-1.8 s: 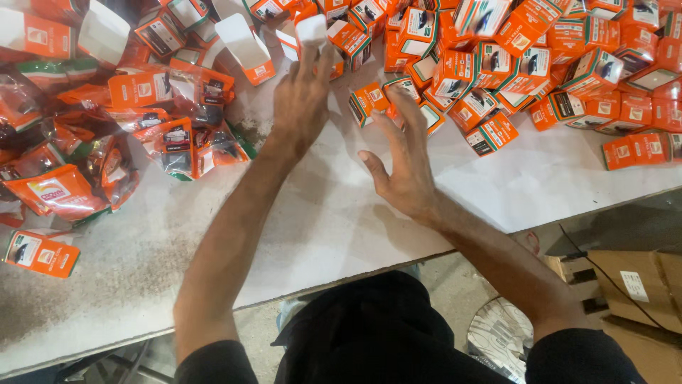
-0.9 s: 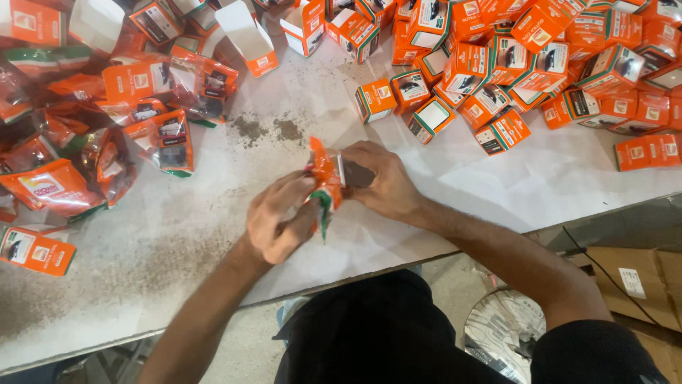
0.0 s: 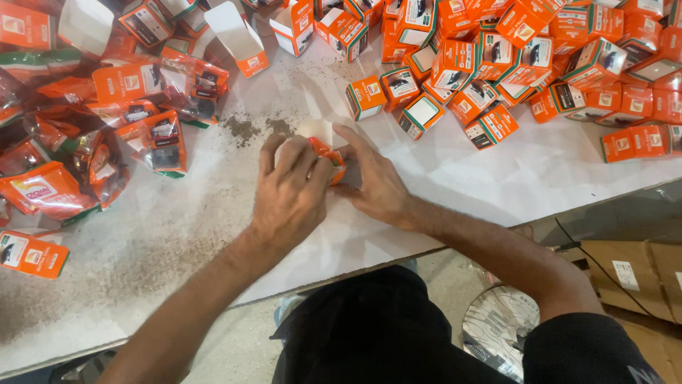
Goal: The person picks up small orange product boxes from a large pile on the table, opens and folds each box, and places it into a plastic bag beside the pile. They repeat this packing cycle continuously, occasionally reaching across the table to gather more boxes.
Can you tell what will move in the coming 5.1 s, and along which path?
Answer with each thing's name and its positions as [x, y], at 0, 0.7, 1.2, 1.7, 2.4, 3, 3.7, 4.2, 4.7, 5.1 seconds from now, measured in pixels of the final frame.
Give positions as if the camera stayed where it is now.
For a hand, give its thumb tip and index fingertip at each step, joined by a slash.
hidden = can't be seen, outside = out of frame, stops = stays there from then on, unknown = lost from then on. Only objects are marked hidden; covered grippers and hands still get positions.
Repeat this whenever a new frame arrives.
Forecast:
small orange box: [328, 160] [317, 165] [329, 170] [334, 169] [437, 39] [391, 82] stops
small orange box: [243, 45] [243, 45] [243, 45] [243, 45] [236, 37] [323, 159] [320, 167] [314, 161] [309, 166] [314, 167]
orange and green plastic pouch: [196, 85] [196, 85] [196, 85] [196, 85] [196, 85] [195, 81] [320, 170] [312, 158] [307, 160] hidden
small orange box: [129, 82] [129, 82] [129, 82] [129, 82] [129, 82] [140, 74] stops
left hand: [325, 175]/[324, 160] [325, 156]/[325, 147] [323, 174]/[321, 150] [325, 182]/[322, 172] [257, 94]/[254, 51] [224, 100]/[186, 74] [328, 188]/[319, 161] [305, 163]/[298, 144] [307, 162]/[310, 141] [314, 159]/[315, 154]
right hand: [332, 190]/[338, 124] [331, 187]/[337, 142] [335, 188]/[337, 158] [334, 186]/[340, 152] [356, 134]/[395, 86] [326, 179]/[329, 134] [328, 189]/[323, 152] [331, 189]/[325, 144] [329, 190]/[317, 159] [328, 187]/[328, 153]

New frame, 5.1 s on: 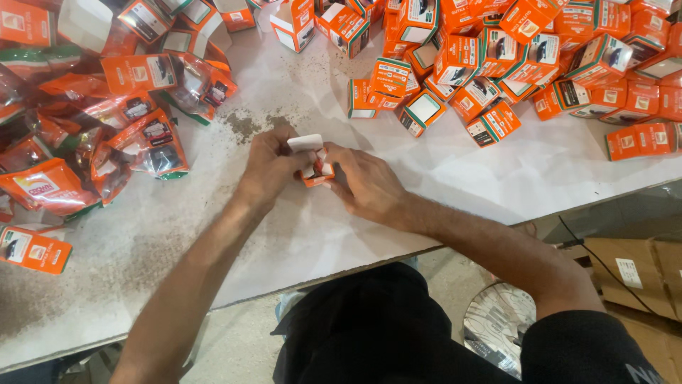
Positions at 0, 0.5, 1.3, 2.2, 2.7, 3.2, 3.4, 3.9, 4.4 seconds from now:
small orange box: [313, 164] [318, 170] [465, 7] stops
small orange box: [293, 23] [293, 23] [298, 20] [328, 160] [311, 160] [310, 153] [313, 150] [323, 152] [310, 149]
orange and green plastic pouch: [202, 87] [202, 87] [202, 87] [202, 87] [202, 87] [210, 87] [223, 98] [316, 153] [312, 151]
small orange box: hidden hidden hidden hidden hidden [186, 43] [202, 55] [226, 88] [226, 88]
small orange box: [140, 74] [140, 74] [140, 74] [140, 74] [140, 74] [140, 74] [148, 64] [170, 82] [170, 82]
left hand: [314, 156]/[315, 151] [324, 184]/[318, 165] [290, 62]/[282, 13] [323, 144]/[323, 137] [297, 140]/[299, 131] [230, 103]/[187, 67] [232, 114]/[219, 81] [315, 168]/[317, 141] [312, 144]/[315, 133]
right hand: [328, 184]/[327, 150] [329, 185]/[332, 147] [334, 162]/[348, 119] [328, 194]/[330, 127] [324, 189]/[322, 127] [322, 180]/[319, 137] [328, 174]/[326, 139] [327, 179]/[324, 136] [330, 174]/[333, 125]

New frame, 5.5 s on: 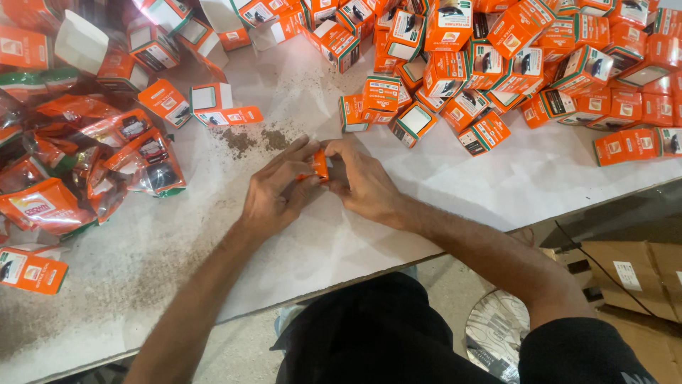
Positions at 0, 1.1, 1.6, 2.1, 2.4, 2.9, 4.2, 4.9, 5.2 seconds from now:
small orange box: [318, 166] [455, 22] [455, 22] [455, 22] [455, 22] [455, 22] [455, 22] hidden hidden
small orange box: [222, 106] [316, 144] [309, 167] [308, 168] [303, 166] [303, 168] [422, 59] hidden hidden
orange and green plastic pouch: [149, 163] [149, 163] [241, 175] [306, 169] [307, 167] hidden hidden hidden hidden
heap of closed orange boxes: [515, 67] [515, 67] [515, 67] [515, 67] [515, 67] [515, 67] [515, 67] [552, 38] [541, 22]
left hand: [319, 183]/[311, 169] [295, 197]/[289, 173] [246, 185]/[236, 169] [314, 186]/[308, 167] [299, 168]/[284, 143] [289, 162]/[298, 159] [309, 194]/[295, 153] [405, 109]/[380, 25] [406, 75]/outside
right hand: [330, 184]/[329, 149] [320, 169]/[322, 130] [321, 187]/[317, 151] [328, 188]/[318, 151] [320, 191]/[316, 148] [325, 189]/[308, 162] [395, 123]/[436, 78] [432, 140]/[529, 82] [440, 115]/[532, 56]

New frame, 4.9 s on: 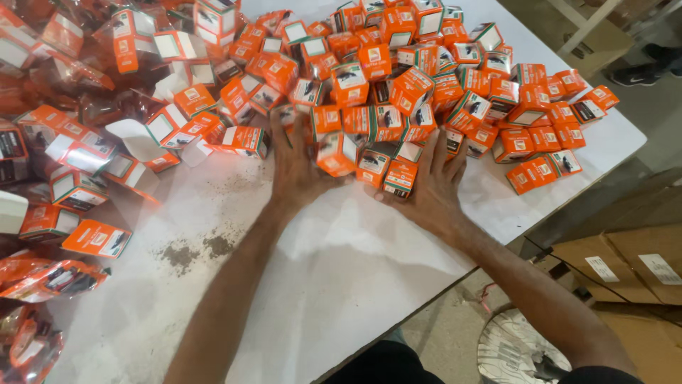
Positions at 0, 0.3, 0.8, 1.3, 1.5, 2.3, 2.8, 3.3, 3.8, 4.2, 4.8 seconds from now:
small orange box: [241, 141] [241, 141] [256, 163] [252, 243] [249, 249] [256, 248] [250, 246] [254, 249] [262, 245] [266, 211] [304, 134]
orange and green plastic pouch: [59, 279] [59, 279] [59, 279] [50, 273] [94, 270] [260, 253] [252, 247] hidden hidden hidden hidden
small orange box: [97, 239] [97, 239] [97, 239] [97, 239] [97, 239] [97, 239] [97, 239] [97, 239] [97, 239] [97, 239] [237, 271]
orange and green plastic pouch: hidden hidden hidden hidden [52, 248] [55, 279] stops
heap of closed orange boxes: [437, 101] [424, 91] [400, 101] stops
left hand: [341, 176]/[299, 114] [336, 147]/[302, 91] [269, 175]/[260, 156] [112, 251]/[57, 238] [120, 269]/[103, 248] [262, 257]/[253, 243] [252, 240]/[248, 228] [253, 241]/[253, 237] [259, 258]/[253, 248] [223, 252]/[210, 232] [224, 285]/[210, 244]
right hand: [374, 199]/[437, 133] [374, 175]/[432, 113] [309, 214]/[306, 162] [268, 255]/[257, 215] [271, 262]/[251, 228] [273, 270]/[256, 235] [276, 265]/[260, 232] [276, 261]/[263, 242] [278, 259]/[269, 229] [272, 231]/[265, 199] [269, 279]/[246, 235]

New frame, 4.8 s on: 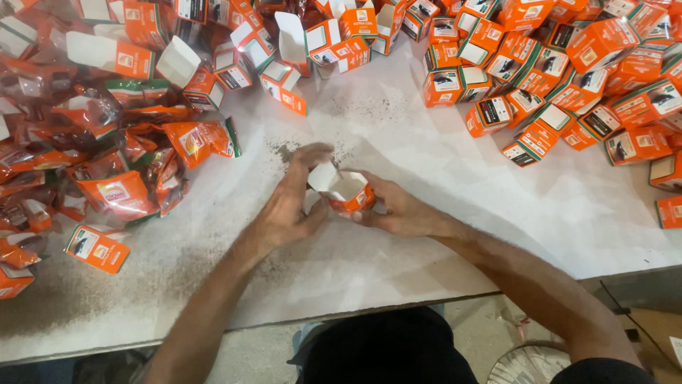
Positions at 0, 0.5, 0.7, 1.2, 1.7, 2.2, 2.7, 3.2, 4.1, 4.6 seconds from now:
small orange box: [346, 192] [352, 180] [361, 183] [356, 179] [348, 177] [356, 181] [364, 182] [415, 86] stops
orange and green plastic pouch: [200, 141] [273, 150] [341, 195] [362, 180] hidden hidden hidden hidden hidden hidden
small orange box: [282, 87] [282, 87] [282, 87] [282, 87] [282, 87] [282, 87] [282, 87] [282, 90] [361, 178] [370, 184]
orange and green plastic pouch: [167, 179] [167, 179] [167, 179] [167, 179] [167, 179] [167, 179] [167, 179] [167, 179] [206, 167] [362, 182]
left hand: [319, 202]/[324, 161] [279, 167]/[274, 141] [340, 206]/[336, 193] [357, 182]/[352, 176] [344, 174]/[347, 166] [344, 177]/[349, 166] [353, 194]/[350, 187] [291, 121]/[298, 96] [218, 190]/[203, 165] [349, 200]/[356, 190]
right hand: [356, 214]/[346, 168] [356, 203]/[357, 168] [359, 205]/[355, 169] [360, 204]/[355, 167] [359, 202]/[353, 170] [359, 203]/[357, 176] [362, 199]/[364, 174] [383, 162]/[406, 122] [355, 198]/[357, 159] [364, 203]/[363, 163]

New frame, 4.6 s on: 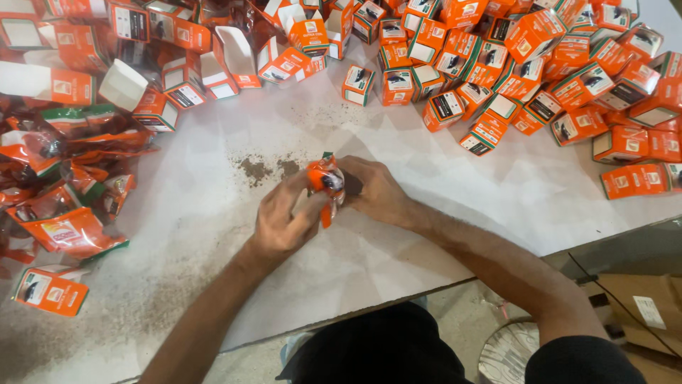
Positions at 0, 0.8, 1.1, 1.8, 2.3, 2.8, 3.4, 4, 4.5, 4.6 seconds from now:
small orange box: [337, 187] [320, 179] [320, 180] [325, 186] [329, 184] [329, 188] [331, 186] [428, 56] hidden hidden
small orange box: [285, 63] [285, 63] [285, 63] [285, 63] [285, 63] [285, 63] [285, 63] [289, 62] [339, 163] [324, 172]
left hand: [318, 205]/[323, 194] [317, 168]/[312, 167] [303, 176]/[307, 174] [325, 197]/[325, 184] [317, 199]/[321, 191] [311, 206]/[323, 198] [317, 203]/[324, 190] [286, 91]/[269, 38] [289, 189]/[278, 154] [185, 154]/[172, 136]
right hand: [334, 206]/[329, 166] [334, 203]/[330, 163] [333, 204]/[324, 176] [337, 198]/[337, 168] [330, 203]/[336, 173] [333, 202]/[333, 169] [334, 201]/[330, 168] [353, 157]/[378, 105] [333, 184]/[331, 140] [324, 197]/[322, 151]

